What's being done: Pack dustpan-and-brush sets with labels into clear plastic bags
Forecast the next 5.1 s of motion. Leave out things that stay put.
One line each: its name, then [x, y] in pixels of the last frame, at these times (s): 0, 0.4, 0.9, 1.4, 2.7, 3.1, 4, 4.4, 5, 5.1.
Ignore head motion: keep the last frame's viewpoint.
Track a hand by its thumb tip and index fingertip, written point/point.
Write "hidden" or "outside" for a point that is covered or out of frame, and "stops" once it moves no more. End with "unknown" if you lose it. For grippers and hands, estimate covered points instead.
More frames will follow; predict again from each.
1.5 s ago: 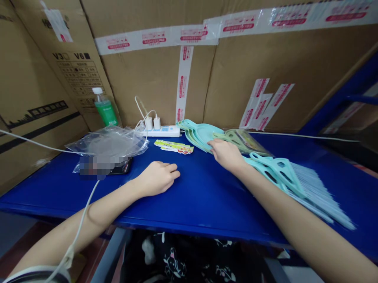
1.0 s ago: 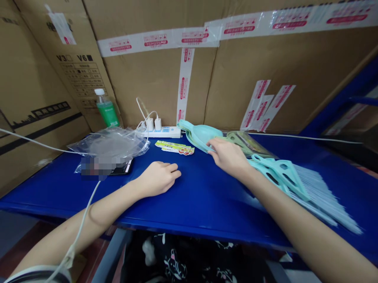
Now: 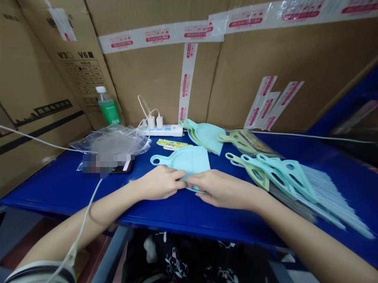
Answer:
light blue dustpan: [190, 164] [191, 172] [195, 176] [195, 177] [200, 186] [198, 187] stops
light blue hand brush: [308, 182] [308, 182] [301, 177] [278, 162] [198, 183] [195, 183] [196, 184] [196, 185] [192, 185] [192, 185]
left hand: [178, 186]/[179, 186] [178, 194]/[183, 194] [180, 195]/[182, 198] [181, 197]/[187, 197] [174, 166]/[172, 174] [178, 168]/[172, 176] [177, 172]/[171, 177] [175, 173]/[169, 178] [173, 178]/[166, 183] [172, 178]/[166, 183]
right hand: [200, 194]/[194, 196] [200, 184]/[201, 182] [268, 160]/[269, 160] [236, 140]/[228, 135] [178, 185]/[172, 163] [176, 187]/[170, 161] unknown

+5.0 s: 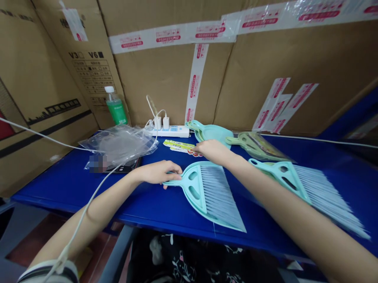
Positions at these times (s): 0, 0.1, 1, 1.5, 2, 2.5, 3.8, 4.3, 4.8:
light blue dustpan: [209, 192] [209, 192] [209, 193] [209, 193] [210, 193] [209, 193] [216, 194] [216, 193] [217, 190]
yellow-green paper label: [186, 148] [186, 148] [213, 176] [220, 193] [222, 193] [226, 193] [226, 193] [231, 195] [232, 192]
left hand: [182, 179]/[176, 184] [182, 179]/[175, 184] [183, 179]/[177, 183] [184, 179]/[176, 183] [184, 179]/[177, 183] [184, 178]/[177, 184] [186, 171]/[182, 179] [145, 149]/[147, 148] [145, 147]/[148, 150]
right hand: [200, 151]/[197, 156] [199, 152]/[197, 156] [218, 189]/[227, 196] [213, 210]/[203, 168] [214, 210]/[206, 171] [212, 168]/[207, 158] [251, 161]/[238, 162] [209, 161]/[208, 167] [209, 158]/[211, 167]

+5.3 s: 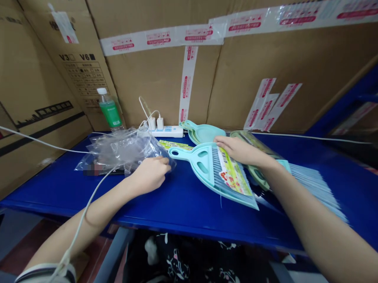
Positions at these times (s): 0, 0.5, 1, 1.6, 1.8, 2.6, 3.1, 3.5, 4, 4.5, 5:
light blue dustpan: [217, 171] [219, 174] [229, 175] [222, 177] [219, 179] [210, 182] [214, 180] [201, 186] [195, 189] [193, 190] [184, 186]
light blue hand brush: [213, 167] [215, 169] [224, 171] [218, 174] [215, 175] [206, 177] [209, 176] [198, 182] [192, 185] [190, 186] [182, 183]
yellow-green paper label: [233, 172] [232, 173] [241, 175] [234, 177] [232, 179] [221, 180] [224, 179] [211, 186] [204, 191] [203, 192] [193, 190]
clear plastic bag: [141, 153] [168, 170] [168, 169] [173, 172] [173, 173] [169, 176] [168, 180] [169, 183] [169, 186] [169, 187] [170, 183]
left hand: [159, 172]/[166, 174] [173, 186]/[188, 191] [175, 180]/[176, 183] [178, 183]/[190, 187] [179, 185]/[193, 190] [178, 179]/[186, 183] [144, 163]/[146, 165] [158, 163]/[160, 168] [156, 165]/[160, 169] [157, 165]/[159, 168] [152, 160]/[155, 164]
right hand: [214, 144]/[220, 150] [217, 145]/[222, 152] [221, 148]/[228, 153] [218, 148]/[224, 155] [216, 149]/[222, 156] [211, 151]/[216, 158] [214, 150]/[219, 158] [206, 156]/[209, 164] [200, 160]/[198, 165] [199, 162]/[194, 166] [203, 162]/[198, 167]

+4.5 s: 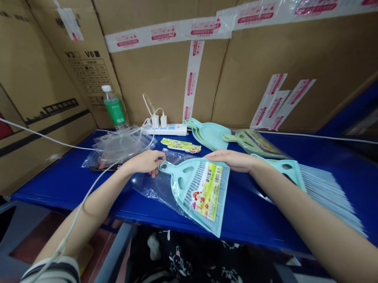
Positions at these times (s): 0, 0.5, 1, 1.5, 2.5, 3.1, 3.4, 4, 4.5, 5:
light blue dustpan: [196, 189] [188, 184] [192, 172] [192, 165] [192, 161] [190, 163] [187, 166] [187, 166] [186, 165] [183, 168]
light blue hand brush: [193, 185] [185, 181] [188, 170] [188, 163] [188, 159] [187, 162] [184, 164] [184, 164] [184, 164] [181, 167]
yellow-green paper label: [208, 191] [198, 188] [203, 171] [201, 164] [200, 159] [200, 162] [198, 166] [197, 166] [198, 165] [195, 168]
clear plastic bag: [172, 185] [173, 181] [178, 168] [178, 164] [183, 161] [182, 164] [184, 167] [187, 167] [188, 167] [187, 170]
left hand: [160, 162]/[163, 166] [156, 157]/[158, 162] [154, 159]/[157, 163] [152, 159]/[156, 162] [153, 160]/[156, 166] [151, 159]/[156, 163] [149, 158]/[155, 159] [148, 156]/[152, 158] stops
right hand: [203, 161]/[198, 165] [207, 160]/[202, 165] [206, 145]/[198, 154] [209, 147]/[203, 150] [200, 159]/[193, 149] [204, 168]/[194, 157] [209, 170]/[207, 161] [215, 161]/[208, 161] [211, 156]/[209, 158] [214, 155]/[212, 157]

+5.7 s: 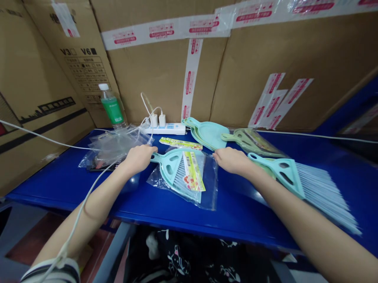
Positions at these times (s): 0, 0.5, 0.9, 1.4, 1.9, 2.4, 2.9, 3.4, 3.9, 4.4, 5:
light blue dustpan: [181, 171] [181, 171] [181, 171] [181, 171] [180, 171] [180, 171] [181, 171] [185, 173] [193, 173] [195, 168] [196, 168]
light blue hand brush: [178, 168] [179, 168] [179, 169] [179, 169] [178, 168] [178, 169] [180, 167] [183, 167] [191, 168] [194, 164] [195, 164]
yellow-green paper label: [193, 171] [193, 172] [193, 172] [193, 171] [190, 171] [189, 172] [191, 172] [194, 174] [197, 179] [197, 176] [198, 176]
clear plastic bag: [185, 174] [185, 174] [185, 174] [185, 174] [184, 174] [184, 175] [187, 175] [190, 179] [196, 182] [197, 176] [197, 177]
left hand: [144, 155]/[153, 157] [145, 155]/[154, 156] [144, 155]/[154, 155] [145, 155]/[154, 156] [144, 156]/[154, 156] [145, 153]/[153, 154] [186, 195]/[191, 184] [179, 200]/[187, 207] [173, 193]/[173, 208] [160, 174]/[168, 186] [172, 208]/[185, 201]
right hand: [213, 154]/[216, 162] [216, 153]/[212, 157] [205, 170]/[202, 168] [203, 170]/[191, 160] [196, 175]/[189, 163] [205, 159]/[202, 153] [208, 157]/[204, 156] [225, 168]/[209, 163] [215, 169]/[224, 173] [211, 161]/[225, 168] [215, 156]/[212, 150]

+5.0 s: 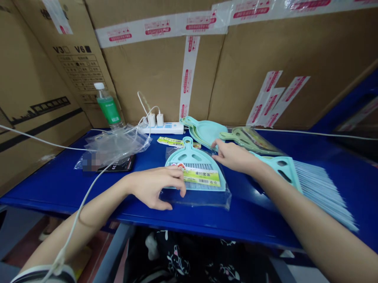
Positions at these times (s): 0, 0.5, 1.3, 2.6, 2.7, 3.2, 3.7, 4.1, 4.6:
left hand: [170, 209]/[183, 201] [170, 206]/[175, 206] [179, 183]/[184, 189] [180, 198]/[180, 203] [181, 195]/[180, 200] [181, 177]/[177, 182] [181, 181]/[176, 182] [179, 178]/[176, 180] [177, 176]/[178, 177]
right hand: [214, 155]/[210, 150] [202, 184]/[204, 173] [211, 182]/[212, 185] [215, 186]/[212, 189] [216, 186]/[211, 189] [203, 194]/[212, 193] [215, 184]/[210, 188] [212, 182]/[211, 180] [210, 182]/[213, 175]

